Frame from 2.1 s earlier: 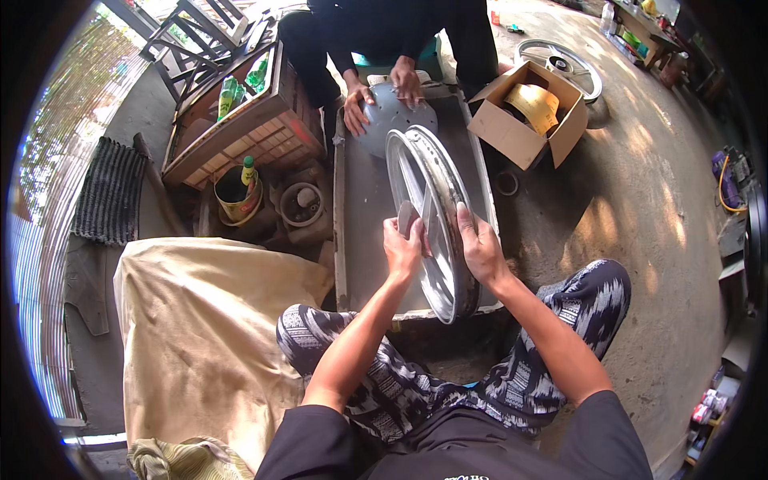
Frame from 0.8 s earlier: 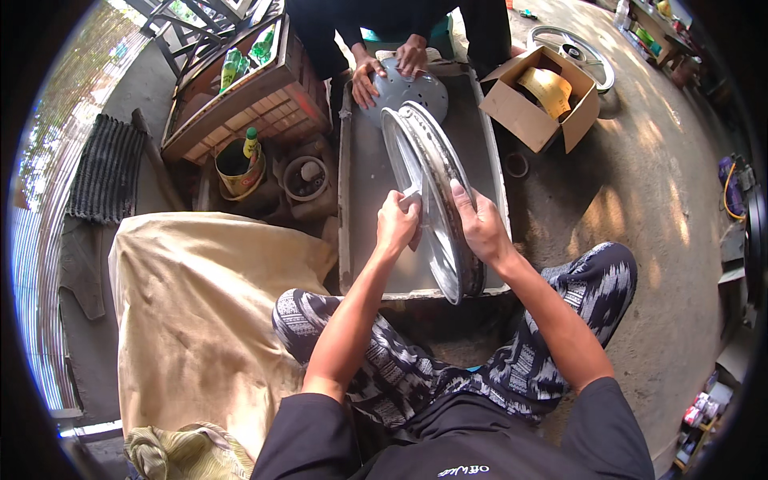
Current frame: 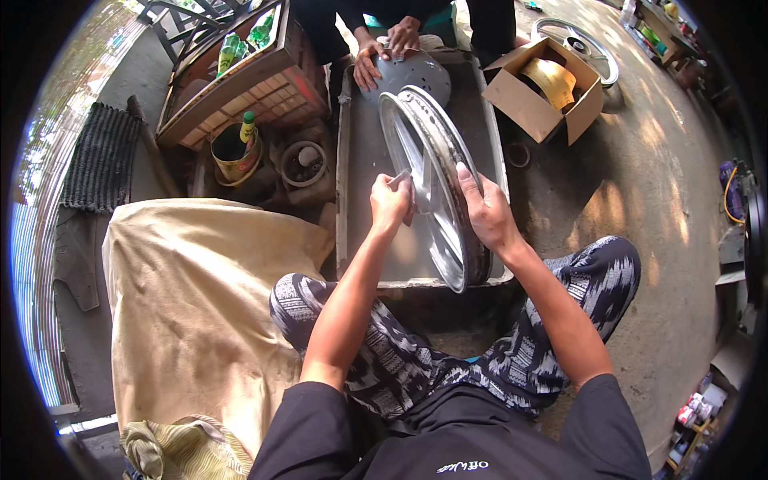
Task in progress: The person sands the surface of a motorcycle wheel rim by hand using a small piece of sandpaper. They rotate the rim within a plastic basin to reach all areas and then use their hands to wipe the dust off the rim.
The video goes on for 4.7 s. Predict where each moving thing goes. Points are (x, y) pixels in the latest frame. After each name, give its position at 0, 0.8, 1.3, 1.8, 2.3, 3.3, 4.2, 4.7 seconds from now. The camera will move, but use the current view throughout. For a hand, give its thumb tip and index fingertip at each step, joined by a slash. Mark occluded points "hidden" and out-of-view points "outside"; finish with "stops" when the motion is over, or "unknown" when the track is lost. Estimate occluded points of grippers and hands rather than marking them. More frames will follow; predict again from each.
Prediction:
small gray piece of sandpaper: (400, 181) (396, 183) (410, 192) (414, 188) (419, 188) (418, 187) (404, 175) (412, 183)
left hand: (408, 180)/(402, 187) (402, 181)/(394, 188) (412, 194)/(402, 193) (425, 197)/(410, 192) (426, 188)/(415, 186) (426, 184)/(412, 185) (417, 173)/(404, 175) (420, 179)/(406, 181)

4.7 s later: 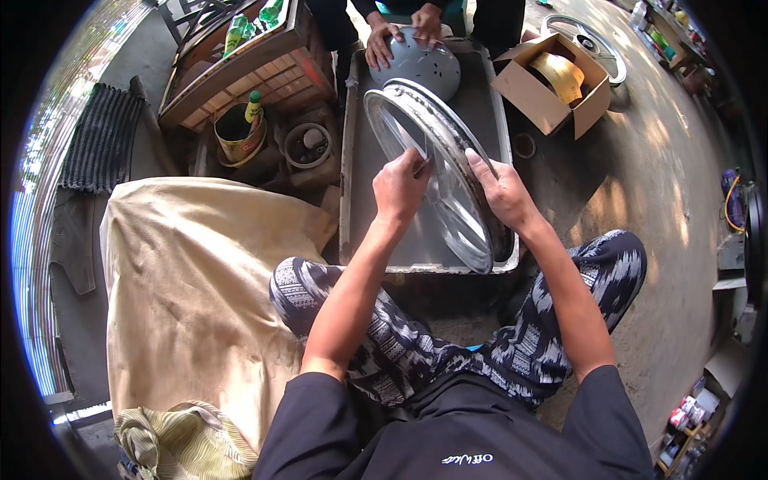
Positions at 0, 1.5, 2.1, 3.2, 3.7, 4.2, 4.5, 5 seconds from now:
silver motorcycle wheel rim: (437, 175) (428, 181) stops
small gray piece of sandpaper: (421, 166) (398, 156) (418, 182) (430, 190) (430, 188) (430, 191) (430, 189) (422, 189)
left hand: (429, 162)/(415, 163) (412, 152)/(397, 158) (421, 183)/(410, 178) (436, 191)/(425, 199) stops
right hand: (469, 155)/(458, 169) (464, 160)/(459, 179) (462, 159)/(466, 177) (473, 169)/(473, 190) (480, 166)/(481, 190) (485, 162)/(487, 189) (482, 163)/(486, 189) (476, 163)/(476, 185)

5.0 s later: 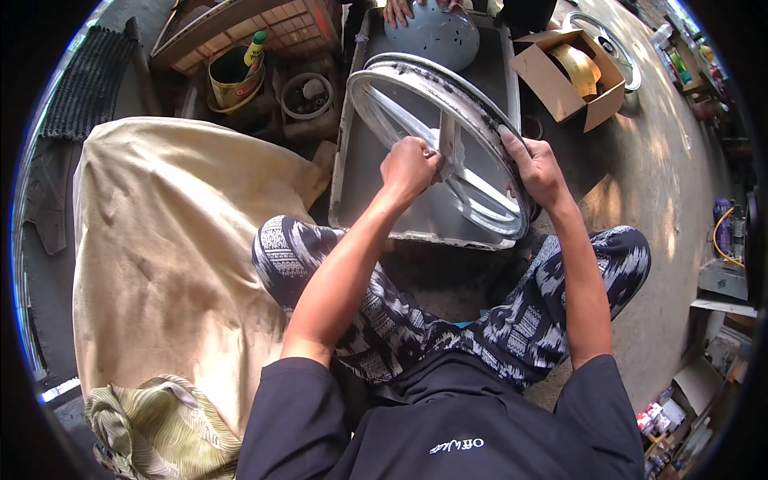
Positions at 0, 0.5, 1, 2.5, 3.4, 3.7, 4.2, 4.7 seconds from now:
silver motorcycle wheel rim: (442, 144) (442, 144) (450, 144) (457, 142) (457, 142) (451, 144) (444, 144) (441, 147)
small gray piece of sandpaper: (431, 154) (403, 142) (391, 174) (417, 105) (422, 128) (427, 127) (424, 131) (423, 134)
left hand: (442, 158)/(431, 160) (414, 143)/(403, 147) (391, 164)/(386, 169) (424, 122)/(404, 104) (428, 134)/(413, 134) (437, 136)/(420, 133) (429, 132)/(416, 132) (424, 133)/(413, 133)
right hand: (502, 133)/(494, 156) (493, 132)/(484, 152) (495, 125)/(489, 149) (496, 127)/(485, 146) (507, 123)/(513, 170) (503, 127)/(516, 177) (495, 127)/(504, 169) (494, 130)/(502, 168)

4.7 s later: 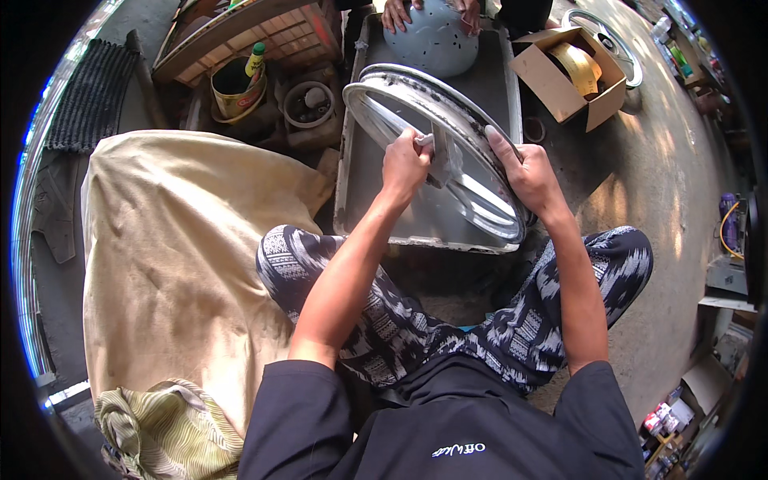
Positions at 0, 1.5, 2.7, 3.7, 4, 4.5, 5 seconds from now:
silver motorcycle wheel rim: (439, 154) (460, 146) (439, 144) (446, 147) (447, 146) stops
small gray piece of sandpaper: (424, 140) (418, 140) (409, 130) (409, 134) (405, 136) (422, 144) (414, 138)
right hand: (491, 136)/(501, 173) (502, 125)/(500, 164) (468, 224)/(455, 213) (504, 137)/(462, 171) (504, 134)/(469, 167) (510, 144)/(476, 184) (512, 139)/(476, 189)

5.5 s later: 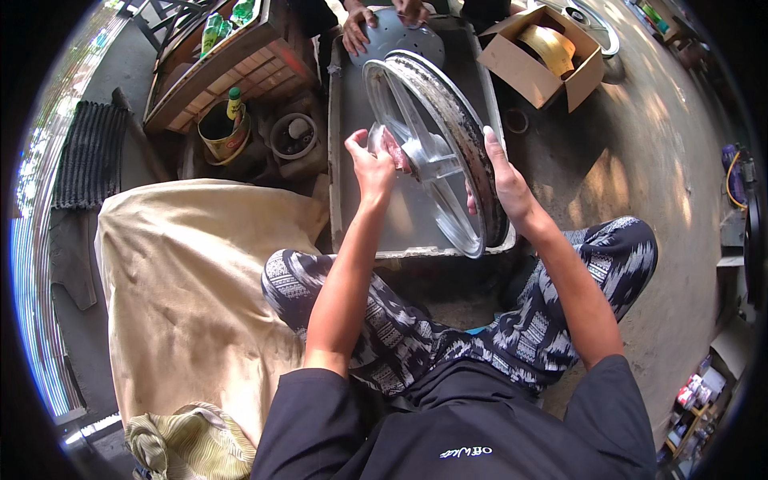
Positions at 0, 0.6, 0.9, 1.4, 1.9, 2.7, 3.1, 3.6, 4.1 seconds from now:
silver motorcycle wheel rim: (436, 152) (437, 154) (434, 153) (431, 153) (427, 156) (407, 163) (403, 159) (407, 158) (422, 150)
small gray piece of sandpaper: (378, 139) (399, 148) (398, 149) (400, 151) (397, 154) (389, 165) (385, 158) (392, 161) (405, 160)
left hand: (375, 145)/(357, 137) (418, 172)/(406, 145) (414, 174)/(408, 143) (417, 175)/(410, 146) (410, 166)/(403, 156) (400, 175)/(389, 163) (406, 185)/(381, 154) (411, 191)/(389, 156) (418, 189)/(406, 151)
right hand: (483, 130)/(459, 178) (496, 136)/(471, 185) (488, 134)/(466, 183) (488, 135)/(466, 184) (481, 139)/(456, 195) (458, 141)/(456, 208) (449, 131)/(440, 196) (448, 127)/(441, 195) (469, 113)/(447, 166)

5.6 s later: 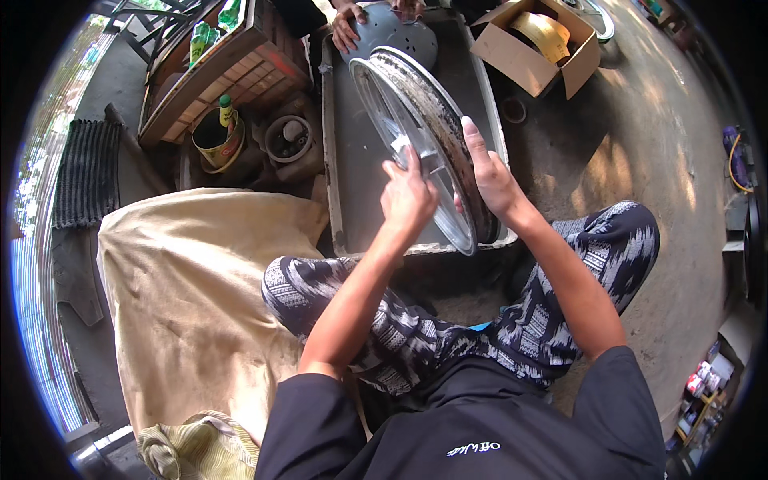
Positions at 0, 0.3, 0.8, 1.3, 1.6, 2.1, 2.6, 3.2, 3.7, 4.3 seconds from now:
silver motorcycle wheel rim: (426, 148) (423, 150) (420, 154) (417, 155) (409, 159) (410, 156) (417, 154) stops
small gray piece of sandpaper: (402, 154) (403, 160) (396, 159) (380, 158) (384, 158) (382, 155) (389, 147) (406, 156) (402, 151) (394, 148)
left hand: (422, 184)/(407, 147) (423, 190)/(408, 154) (420, 182)/(401, 153) (396, 171)/(391, 156) (399, 171)/(393, 157) (389, 162)/(381, 152) (407, 161)/(402, 145) (420, 176)/(417, 151) (420, 165)/(409, 151) (414, 158)/(397, 141)
right hand: (474, 121)/(457, 188) (469, 123)/(453, 191) (461, 131)/(451, 202) (460, 134)/(456, 205) (453, 135)/(455, 207) (460, 124)/(457, 195) (474, 121)/(460, 186) (485, 124)/(468, 180) (486, 122)/(462, 184) (477, 125)/(455, 187)

